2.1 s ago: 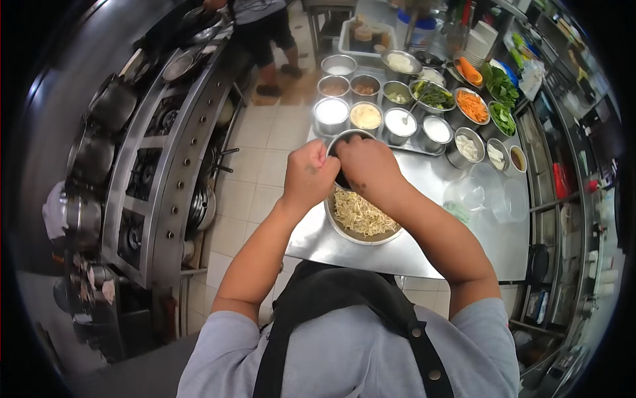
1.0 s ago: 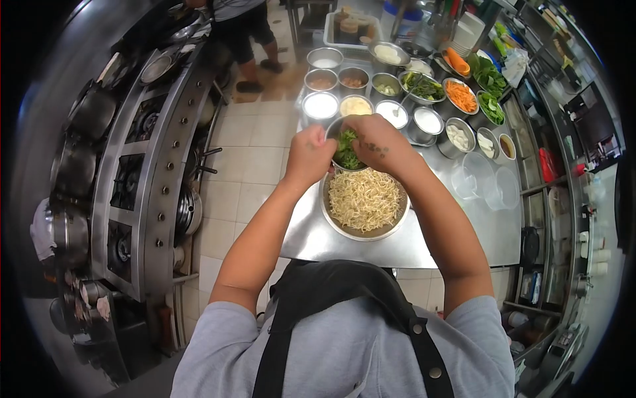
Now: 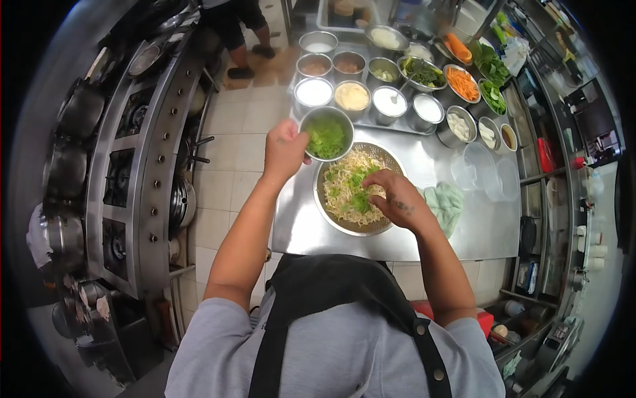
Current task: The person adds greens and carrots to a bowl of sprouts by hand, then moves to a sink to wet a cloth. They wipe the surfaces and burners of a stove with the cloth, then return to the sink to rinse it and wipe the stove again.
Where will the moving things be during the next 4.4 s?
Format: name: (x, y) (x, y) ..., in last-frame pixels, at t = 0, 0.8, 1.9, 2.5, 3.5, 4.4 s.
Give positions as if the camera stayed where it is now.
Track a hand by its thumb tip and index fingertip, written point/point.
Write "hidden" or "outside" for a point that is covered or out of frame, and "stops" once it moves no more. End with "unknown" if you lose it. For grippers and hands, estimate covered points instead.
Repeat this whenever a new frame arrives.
small steel cup: (326, 133) (347, 138) (346, 140) (326, 138) (314, 139) (299, 153)
left hand: (306, 130)/(295, 140) (329, 134)/(321, 140) (324, 136)/(317, 142) (309, 136)/(297, 143) (295, 142)/(288, 148) (282, 153)/(275, 161)
right hand: (374, 198)/(366, 185) (354, 136)/(351, 133) (358, 133)/(357, 120) (380, 169)/(373, 156) (393, 193)/(393, 184) (392, 218)/(394, 212)

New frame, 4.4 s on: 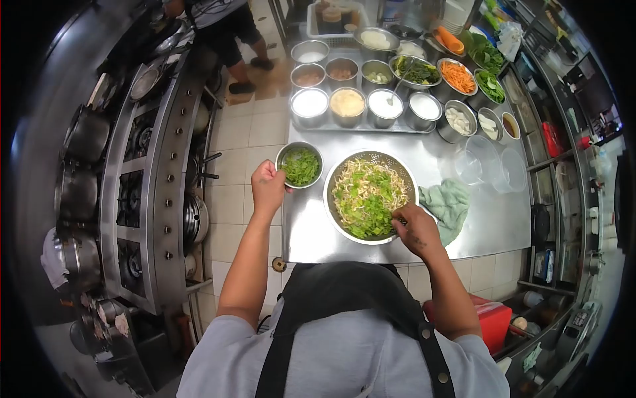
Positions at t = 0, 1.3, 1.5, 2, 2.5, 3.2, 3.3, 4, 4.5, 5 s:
small steel cup: (299, 165) (375, 176) (383, 165) (390, 182) (355, 164) (321, 143) (308, 152) (319, 156) (318, 147) (314, 147)
left hand: (283, 167)/(276, 175) (366, 163)/(368, 155) (375, 159)/(373, 139) (393, 190)/(377, 136) (320, 136)/(348, 131) (295, 121)/(314, 118) (286, 128)/(305, 132) (324, 124)/(323, 150) (314, 119)/(314, 141) (320, 173)/(319, 178)
right hand: (395, 221)/(397, 215) (373, 188)/(368, 173) (372, 178)/(368, 152) (364, 184)/(361, 161) (388, 195)/(388, 185) (384, 213)/(387, 207) (385, 207)/(388, 200) (379, 230)/(377, 215) (387, 214)/(385, 203) (459, 223)/(458, 217)

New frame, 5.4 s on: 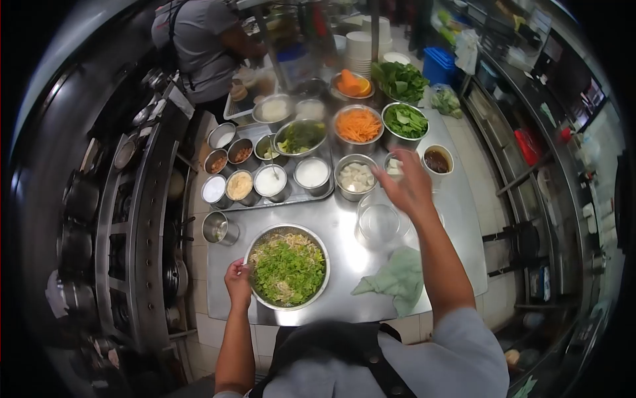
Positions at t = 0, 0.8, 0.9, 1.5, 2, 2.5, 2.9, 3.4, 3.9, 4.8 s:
handful of julienned carrots: hidden (352, 125) (353, 124) (374, 103) (365, 92) (287, 244) (286, 264) stops
left hand: (247, 263)/(246, 258) (237, 290)/(237, 288) (237, 292)/(237, 290) (236, 290)/(237, 288) (241, 276)/(242, 274) (249, 262)/(247, 256) (246, 266)/(242, 257) (248, 261)/(240, 252) (269, 288)/(271, 281) unknown
right hand: (377, 168)/(394, 147) (352, 123)/(350, 112) (353, 119)/(353, 109) (364, 94)/(366, 93) (364, 76)/(363, 73) (269, 242)/(264, 236) (280, 252)/(276, 242) (281, 252)/(273, 245) (292, 258)/(291, 255) unknown

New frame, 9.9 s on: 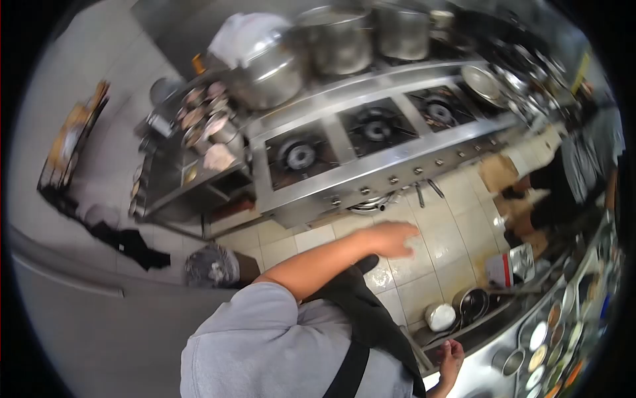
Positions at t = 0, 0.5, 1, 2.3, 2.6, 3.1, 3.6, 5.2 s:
pale pinkish-white cloth: (219, 157) (220, 155) (216, 154) (172, 143) (167, 157) (165, 170) (249, 125) (376, 153)
left hand: (411, 251)/(416, 232) (223, 150)/(208, 145) (215, 144)/(214, 142) (163, 142)/(161, 138) (159, 156)/(158, 153) (166, 163)/(163, 159) (162, 172)/(164, 174) (264, 280)/(262, 279)
right hand: (447, 341)/(447, 340) (367, 233)/(377, 227) (297, 163)/(307, 158) (163, 146)/(162, 147) (160, 153)/(163, 151) (165, 161)/(165, 158) (245, 127)/(244, 115) (367, 156)/(371, 150)

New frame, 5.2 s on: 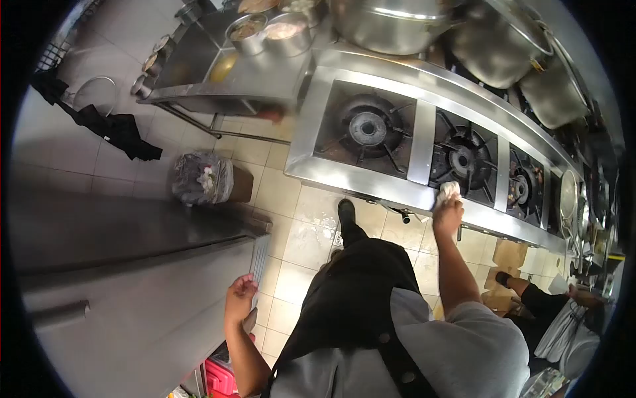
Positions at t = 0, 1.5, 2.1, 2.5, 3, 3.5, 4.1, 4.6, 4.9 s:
pale pinkish-white cloth: (448, 194) (510, 133) (515, 200) (518, 193) (506, 204) (508, 211) (493, 211) (527, 227) (497, 214)
left hand: (254, 282)/(253, 274) (380, 238)/(374, 231) (449, 203)/(445, 191) (419, 212)/(414, 202) (411, 207)/(401, 195) (413, 212)/(406, 197) (405, 213)/(401, 199) (421, 210)/(417, 196) (453, 219)/(449, 205)
right hand: (440, 195)/(448, 189) (512, 140)/(513, 135) (511, 202)/(516, 198) (514, 193)/(517, 191) (504, 203)/(508, 197) (512, 217)/(509, 211) (488, 223)/(489, 214) (519, 231)/(519, 228) (499, 229)/(500, 219)

